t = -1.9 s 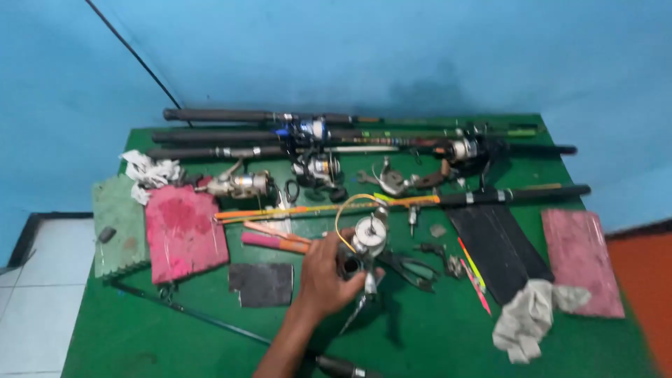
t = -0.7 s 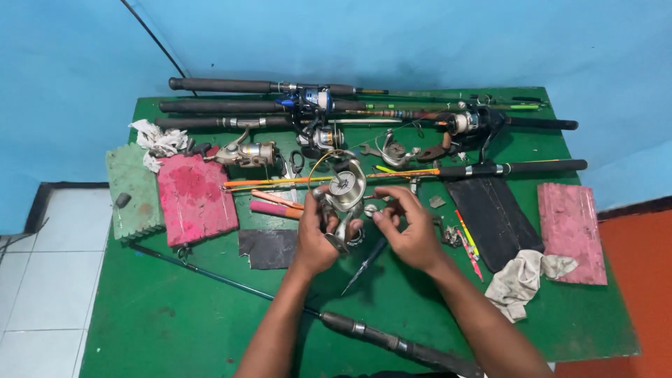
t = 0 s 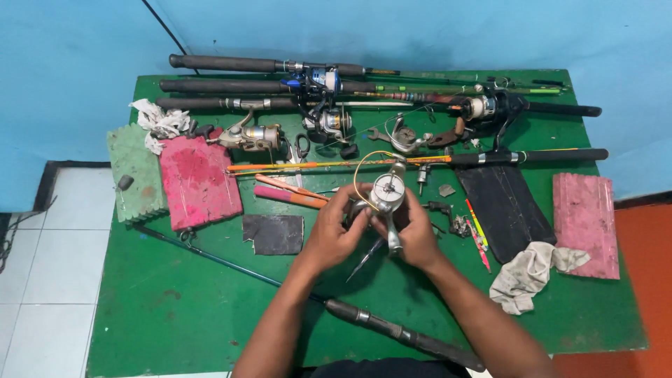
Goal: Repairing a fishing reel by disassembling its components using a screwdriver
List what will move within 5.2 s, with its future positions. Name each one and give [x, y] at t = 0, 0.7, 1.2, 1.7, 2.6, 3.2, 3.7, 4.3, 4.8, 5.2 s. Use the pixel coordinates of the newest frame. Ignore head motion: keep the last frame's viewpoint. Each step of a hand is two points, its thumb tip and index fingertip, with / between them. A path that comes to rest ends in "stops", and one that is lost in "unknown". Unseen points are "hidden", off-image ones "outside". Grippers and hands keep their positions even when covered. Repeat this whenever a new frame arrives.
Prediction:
silver spinning reel body with gold bail wire: [385, 200] [404, 191] [408, 191] [434, 182] [407, 188] [387, 191] [392, 189] [389, 188] [384, 193] [381, 192]
silver reel crank handle with dark knob: hidden [353, 199] [332, 195] [324, 197] [345, 251] stops
small blue-handled screwdriver: [365, 259] [365, 259] [365, 259] [365, 259] [377, 253] [381, 265] stops
round silver reel spool: [359, 217] [359, 217] [359, 217] [359, 217] [370, 236] [380, 241] stops
left hand: [369, 215]/[371, 187] [354, 205]/[360, 192] [326, 191]/[336, 176] [331, 199]/[341, 184] [348, 242]/[349, 229] [388, 216]/[379, 169] [375, 201]/[376, 169] [375, 202]/[371, 174] [382, 216]/[374, 175] [383, 215]/[374, 172]
right hand: [372, 221]/[383, 187] [385, 203]/[392, 190] [386, 206]/[381, 197] [410, 197]/[405, 189] [387, 204]/[396, 190] [370, 217]/[381, 185] [376, 207]/[390, 189] [377, 214]/[394, 197] [373, 211]/[387, 196] [373, 211]/[386, 193]

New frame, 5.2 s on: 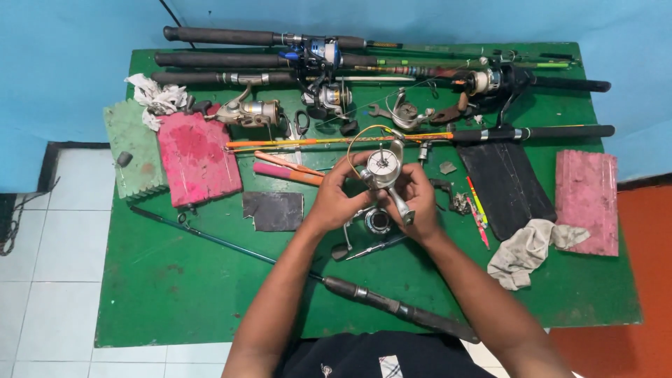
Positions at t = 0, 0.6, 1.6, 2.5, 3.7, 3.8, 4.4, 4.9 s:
silver spinning reel body with gold bail wire: [382, 172] [378, 165] [321, 150] [342, 158] [345, 169] [345, 169] [349, 173] [351, 174]
pliers with green handles: hidden hidden [413, 193] [426, 165] [414, 170] [416, 169] [395, 184] [394, 175]
left hand: [384, 196]/[375, 152] [378, 188]/[371, 146] [321, 166]/[319, 134] [356, 177]/[341, 139] [367, 168]/[344, 142] [367, 168]/[344, 143] [374, 174]/[353, 148] [371, 171]/[352, 148]
right hand: [374, 193]/[388, 174] [379, 198]/[395, 173] [406, 189]/[412, 175] [429, 158]/[417, 149] [405, 177]/[402, 175] [404, 179]/[404, 178] [390, 192]/[403, 200] [391, 181]/[404, 202]

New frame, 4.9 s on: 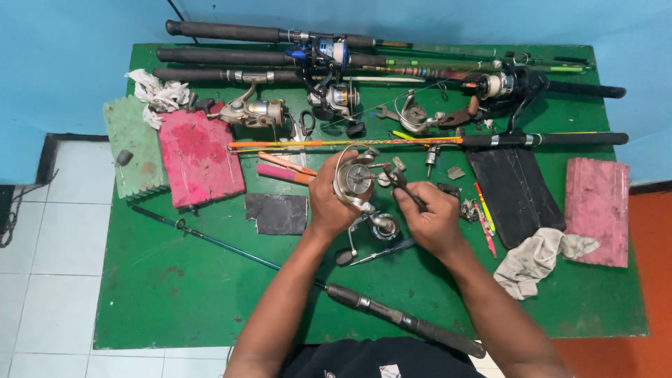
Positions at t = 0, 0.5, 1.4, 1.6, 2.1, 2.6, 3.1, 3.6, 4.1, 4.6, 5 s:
pliers with green handles: [401, 184] [409, 188] [387, 186] [386, 188] [385, 187] [392, 190] [385, 187] [378, 184] [374, 186] [373, 183] [382, 187]
left hand: [376, 177]/[357, 152] [375, 177]/[356, 151] [374, 185]/[364, 156] [375, 186]/[364, 156] [378, 188]/[369, 157] [378, 206]/[382, 169] [373, 177]/[359, 147] [367, 171]/[349, 145] [367, 173]/[348, 146] [369, 178]/[351, 146] [371, 205]/[371, 166]
right hand: [396, 187]/[409, 209] [399, 190]/[408, 208] [381, 197]/[403, 205] [381, 199]/[400, 201] [386, 197]/[403, 201] [404, 194]/[416, 198] [382, 200]/[405, 204] [373, 199]/[396, 203] [366, 199]/[389, 203] [371, 195]/[394, 200] [384, 200]/[409, 200]

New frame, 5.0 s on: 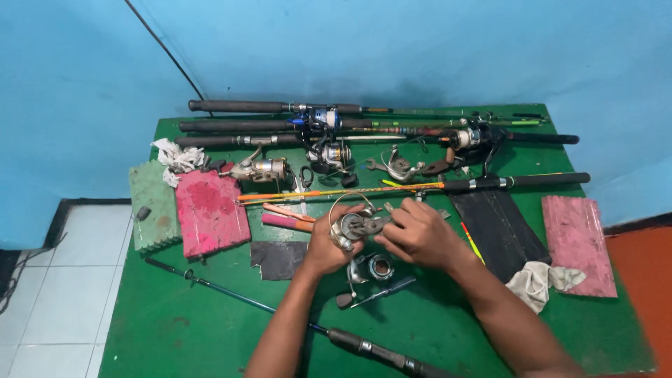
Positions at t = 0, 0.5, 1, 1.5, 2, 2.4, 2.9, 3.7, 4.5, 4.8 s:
silver spinning reel body with gold bail wire: [351, 227] [341, 217] [344, 223] [348, 224] [338, 215] [341, 220] stops
left hand: [367, 243]/[364, 208] [359, 218]/[343, 192] [370, 235]/[341, 197] [370, 227]/[357, 199] [358, 212]/[336, 189] [361, 214]/[337, 192] [368, 230]/[355, 197] [365, 220]/[345, 194] [361, 239]/[360, 203] [365, 233]/[353, 196]
right hand: [377, 237]/[400, 236] [368, 232]/[388, 233] [367, 239]/[386, 243] [378, 234]/[397, 239] [372, 231]/[392, 231] [363, 235]/[384, 237] [372, 235]/[390, 240] [369, 238]/[388, 245] [376, 231]/[395, 234] [373, 233]/[394, 237]

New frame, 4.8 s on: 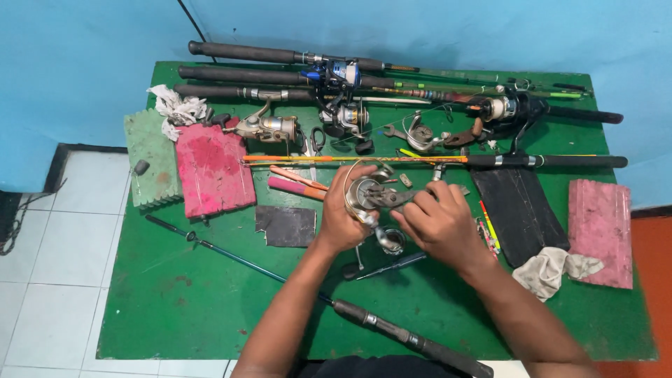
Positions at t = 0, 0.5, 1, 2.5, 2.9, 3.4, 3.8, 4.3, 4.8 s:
left hand: [385, 209]/[375, 167] [383, 213]/[370, 166] [380, 211]/[373, 178] [386, 205]/[372, 169] [387, 214]/[376, 175] [381, 220]/[378, 184] [380, 212]/[376, 177] [384, 208]/[374, 174] [377, 218]/[377, 183]

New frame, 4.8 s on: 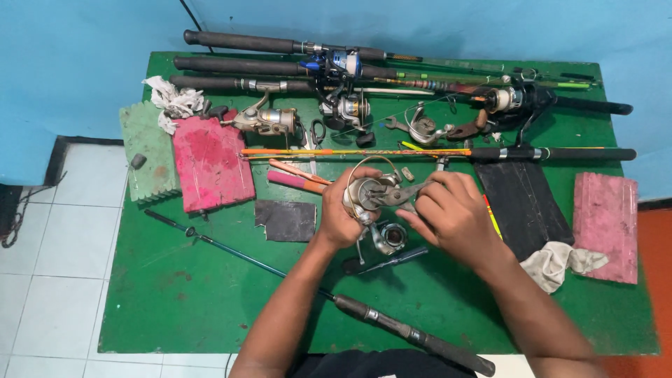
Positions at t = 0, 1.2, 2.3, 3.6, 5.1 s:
left hand: [379, 212]/[379, 176] [386, 194]/[373, 164] [384, 203]/[373, 168] [388, 194]/[369, 162] [380, 203]/[377, 174]
right hand: [397, 209]/[424, 211] [393, 213]/[417, 221] [392, 212]/[416, 224] [395, 210]/[417, 221] [398, 211]/[418, 217]

